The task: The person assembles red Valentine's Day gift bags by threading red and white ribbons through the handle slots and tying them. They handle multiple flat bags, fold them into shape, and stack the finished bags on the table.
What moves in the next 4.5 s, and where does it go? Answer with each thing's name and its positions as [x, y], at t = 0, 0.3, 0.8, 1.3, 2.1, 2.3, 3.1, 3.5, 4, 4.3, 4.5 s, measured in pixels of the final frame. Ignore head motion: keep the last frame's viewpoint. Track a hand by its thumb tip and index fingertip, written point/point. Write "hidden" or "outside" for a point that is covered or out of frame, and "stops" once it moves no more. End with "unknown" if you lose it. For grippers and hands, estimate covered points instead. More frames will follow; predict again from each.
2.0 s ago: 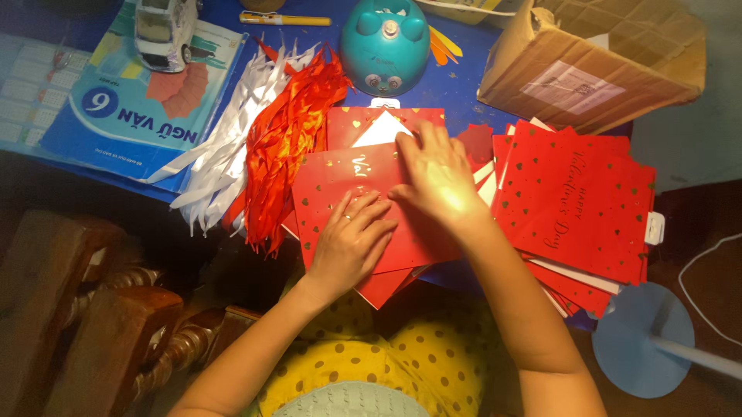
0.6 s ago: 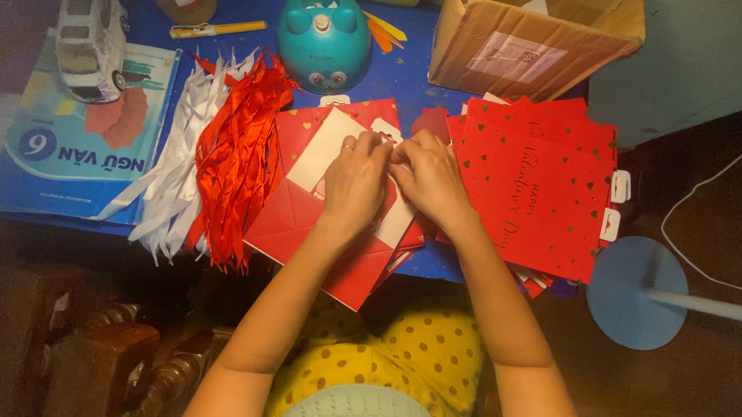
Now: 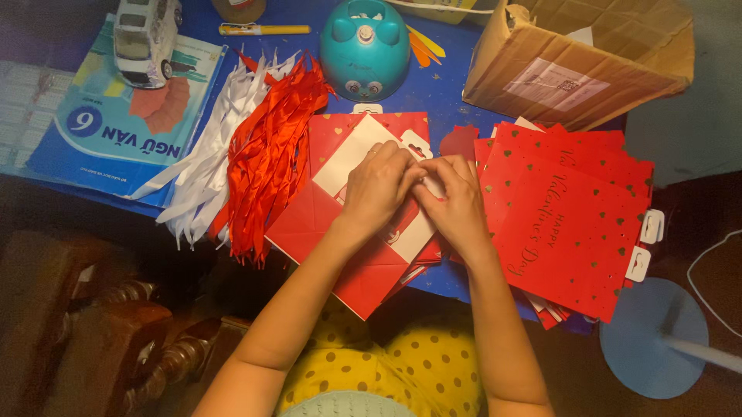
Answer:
white ribbon handle: [415, 166] [410, 169] [413, 183] [392, 179] [399, 200] [400, 203] [402, 203] [402, 202] [404, 190] [404, 187] [401, 181]
left hand: [424, 171]/[411, 169] [392, 151]/[405, 164] [428, 206]/[421, 203] [409, 196]/[405, 182] [416, 211]/[407, 206] [414, 219]/[403, 213] [416, 218]/[405, 214] [413, 220]/[401, 214] [420, 211]/[412, 207] [430, 212]/[419, 203] [429, 210]/[419, 204]
right hand: [416, 188]/[422, 170] [415, 183]/[418, 167] [437, 183]/[431, 170] [405, 198]/[405, 190] [439, 204]/[424, 190] [436, 220]/[420, 203] [436, 208]/[427, 205] [431, 208]/[427, 204] [439, 204]/[435, 201] [445, 203]/[437, 197] [439, 197]/[436, 186]

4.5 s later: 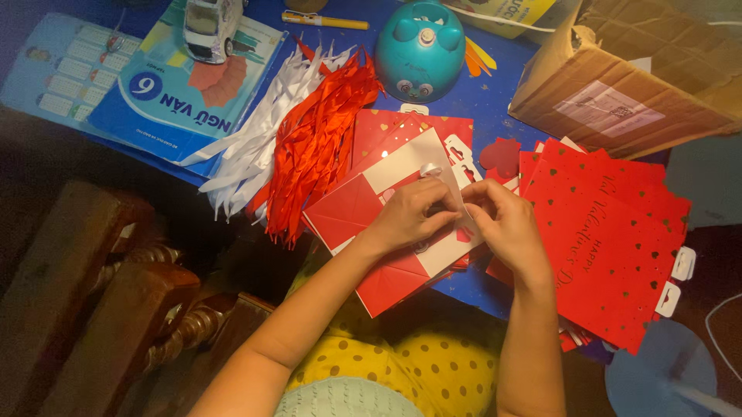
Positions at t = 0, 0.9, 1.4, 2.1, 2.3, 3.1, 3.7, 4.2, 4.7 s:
white ribbon handle: [432, 185] [424, 216] [416, 211] [411, 215] [412, 216] [410, 214] [412, 215] [388, 195] [335, 177]
left hand: [456, 217]/[447, 210] [438, 186]/[437, 180] [428, 182]/[423, 182] [433, 197]/[433, 185] [435, 198]/[431, 187] [432, 199]/[433, 181] [432, 200]/[446, 176] [409, 168]/[417, 145] [366, 165]/[362, 147]
right hand: [467, 206]/[465, 195] [460, 195]/[461, 192] [469, 191]/[455, 175] [448, 200]/[442, 191] [453, 194]/[446, 192] [450, 196]/[444, 189] [448, 196]/[448, 190] [457, 201]/[460, 193] [382, 155]/[375, 148]

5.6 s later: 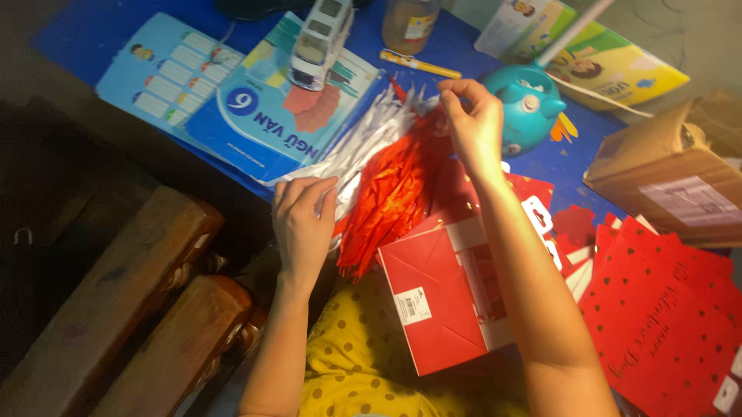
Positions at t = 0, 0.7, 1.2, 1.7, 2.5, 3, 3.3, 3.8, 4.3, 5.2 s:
cream and red 'Packed with Love' gift bag: [464, 290] [466, 286] [517, 218] [486, 243] [477, 237] [485, 244] [480, 242] [471, 237] stops
white ribbon handle: hidden hidden hidden [518, 249] [511, 259] [512, 252] [503, 257] [479, 263] [469, 276] [468, 276]
left hand: [333, 194]/[334, 182] [484, 276]/[486, 257] [496, 306]/[526, 301] [512, 266]/[499, 246] [507, 257]/[496, 253] [501, 247]/[502, 240] [505, 249]/[510, 217] [496, 240]/[498, 227] [496, 234]/[496, 235] [497, 240]/[497, 234]
right hand: [438, 80]/[433, 78] [513, 255]/[523, 246] [554, 263]/[564, 254] [540, 272]/[527, 255] [495, 278]/[522, 235] [479, 269]/[508, 228] [515, 265]/[530, 228] [545, 250]/[525, 239] [507, 249]/[511, 231] [501, 241]/[504, 235]

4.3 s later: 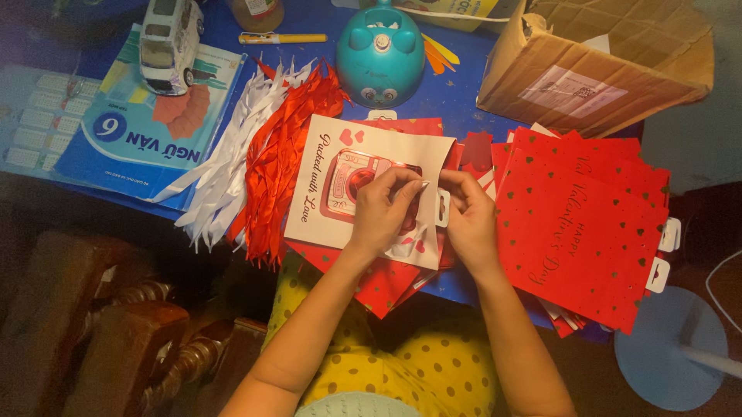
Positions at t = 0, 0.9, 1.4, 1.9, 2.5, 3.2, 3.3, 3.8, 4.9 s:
white ribbon handle: [406, 232] [405, 232] [405, 230] [407, 229] [408, 230] [411, 233] [410, 233] [395, 251] [385, 248]
left hand: [418, 183]/[421, 184] [422, 188]/[421, 182] [420, 185]/[417, 183] [416, 185]/[413, 184] [422, 186]/[418, 182] [428, 191]/[428, 177] [428, 192]/[427, 179] [422, 201]/[415, 173] [412, 207]/[406, 204]
right hand: [436, 194]/[435, 176] [431, 189]/[432, 182] [443, 186]/[435, 180] [439, 185]/[433, 180] [445, 190]/[439, 182] [445, 187]/[442, 176] [443, 186]/[441, 175] [453, 184]/[454, 161] [432, 215]/[429, 205]

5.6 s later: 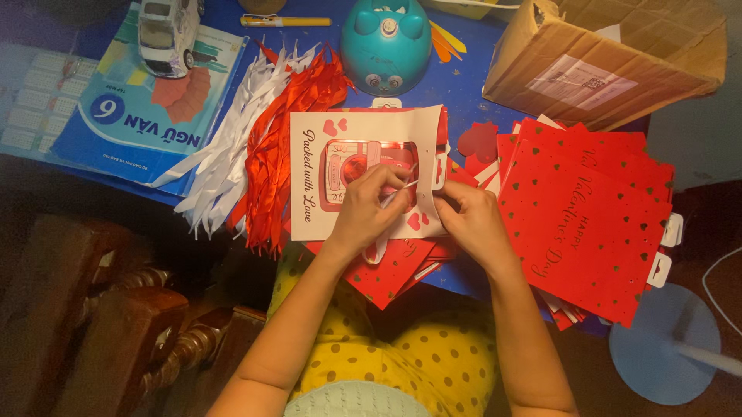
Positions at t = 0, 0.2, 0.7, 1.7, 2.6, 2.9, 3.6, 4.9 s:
cream and red 'Packed with Love' gift bag: [365, 174] [367, 174] [372, 174] [372, 174] [371, 175] [365, 174] [580, 194] [578, 222]
white ribbon handle: [386, 229] [387, 228] [421, 211] [256, 101] hidden hidden hidden hidden
left hand: [407, 192]/[401, 189] [410, 190]/[406, 182] [422, 205]/[427, 199] [228, 162]/[219, 149] [430, 248]/[403, 173] [424, 248]/[397, 173] [499, 273]/[534, 208] [420, 255]/[408, 202]
right hand: [437, 199]/[433, 192] [445, 184]/[438, 179] [427, 197]/[424, 185] [340, 68]/[326, 57] [452, 176]/[464, 157] [434, 178]/[441, 153] [684, 253]/[696, 230] [436, 184]/[440, 164]

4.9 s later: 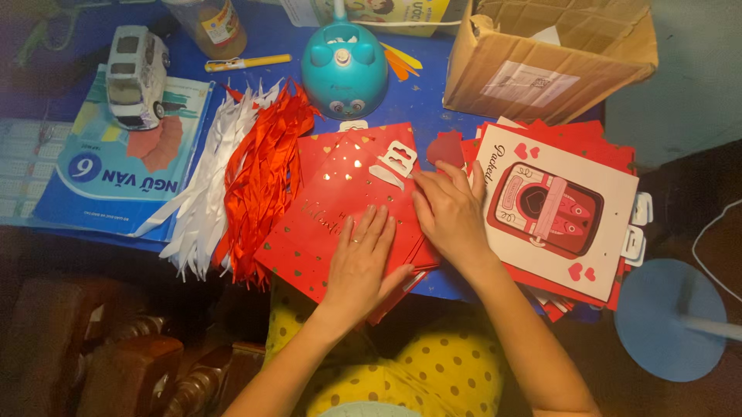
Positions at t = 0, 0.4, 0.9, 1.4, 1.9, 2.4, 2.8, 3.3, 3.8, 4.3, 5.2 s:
red Valentine's Day gift bag: [342, 226] [342, 226] [342, 226] [339, 239] [337, 239] [337, 240] [337, 240] [340, 240] [339, 232] [337, 231] [331, 216]
white ribbon handle: [386, 177] [386, 177] [392, 183] [398, 188] [397, 202] [399, 204] [395, 215] [390, 210] [386, 208] [381, 212] [375, 219]
left hand: [410, 265]/[390, 215] [403, 196]/[392, 190] [398, 189]/[392, 183] [404, 196]/[399, 192] [394, 192]/[393, 193] [420, 204]/[415, 193] [413, 218]/[406, 212] [404, 219]/[401, 217] [408, 208]/[396, 202] [399, 215]/[387, 214] [386, 222]/[373, 226]
right hand: [415, 194]/[416, 174] [412, 201]/[413, 182] [415, 195]/[413, 184] [401, 205]/[410, 192] [406, 204]/[412, 197] [422, 206]/[426, 193] [420, 216]/[421, 199] [409, 219]/[413, 208] [426, 212]/[422, 201] [419, 223]/[411, 214] [407, 231]/[399, 223]

